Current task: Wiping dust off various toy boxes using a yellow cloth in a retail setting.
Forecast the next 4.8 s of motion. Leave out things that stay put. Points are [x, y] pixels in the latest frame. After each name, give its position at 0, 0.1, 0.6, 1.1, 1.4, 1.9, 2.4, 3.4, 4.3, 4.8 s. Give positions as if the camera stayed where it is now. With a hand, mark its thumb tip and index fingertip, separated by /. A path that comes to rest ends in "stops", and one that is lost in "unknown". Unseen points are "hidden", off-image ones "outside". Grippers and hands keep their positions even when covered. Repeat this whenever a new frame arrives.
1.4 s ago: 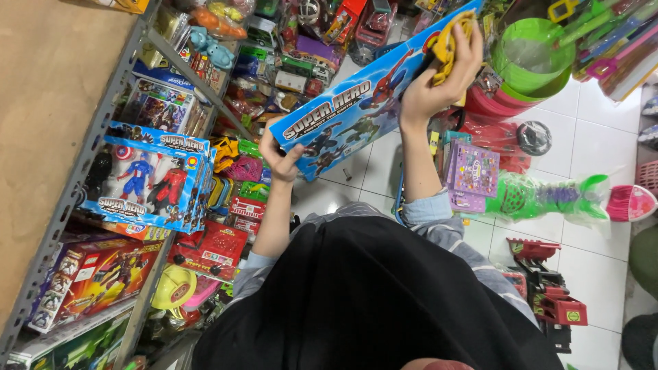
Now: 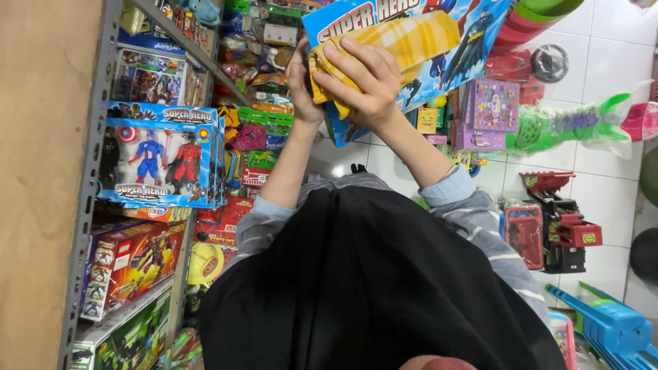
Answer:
large blue Super Hero toy box: [411, 51] [413, 54] [413, 31] [371, 17] [389, 19] [396, 24] [364, 10] [401, 8] [378, 12] [387, 9]
yellow checked cloth: [382, 57] [384, 60] [392, 74] [407, 93] [479, 24] outside [394, 59] [392, 26] outside [388, 68]
left hand: [296, 66]/[316, 37] [302, 65]/[318, 37] [316, 50]/[309, 30] [281, 41]/[261, 21] [297, 49]/[268, 21] [305, 50]/[275, 20] [257, 38]/[247, 17] [309, 69]/[289, 37] [293, 87]/[281, 55] [291, 73]/[275, 45]
right hand: [332, 82]/[318, 71] [334, 90]/[320, 80] [346, 114]/[335, 110] [382, 132]/[370, 131] [436, 46]/[434, 36] [350, 37]/[336, 13] [352, 95]/[338, 90] [336, 56]/[324, 41] outside [347, 98]/[342, 88]

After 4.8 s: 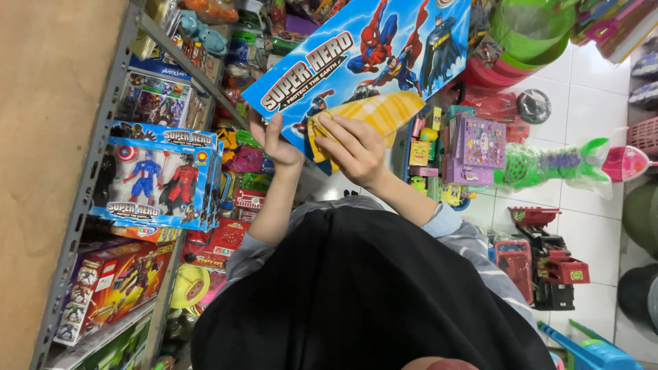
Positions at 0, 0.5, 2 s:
large blue Super Hero toy box: [365, 64] [370, 77] [319, 79]
yellow checked cloth: [362, 118] [387, 91] [318, 140]
left hand: [275, 116]/[263, 90] [278, 135]/[263, 110] [244, 117]/[232, 98]
right hand: [325, 143]/[320, 134] [342, 103]/[339, 90] [304, 140]/[342, 116]

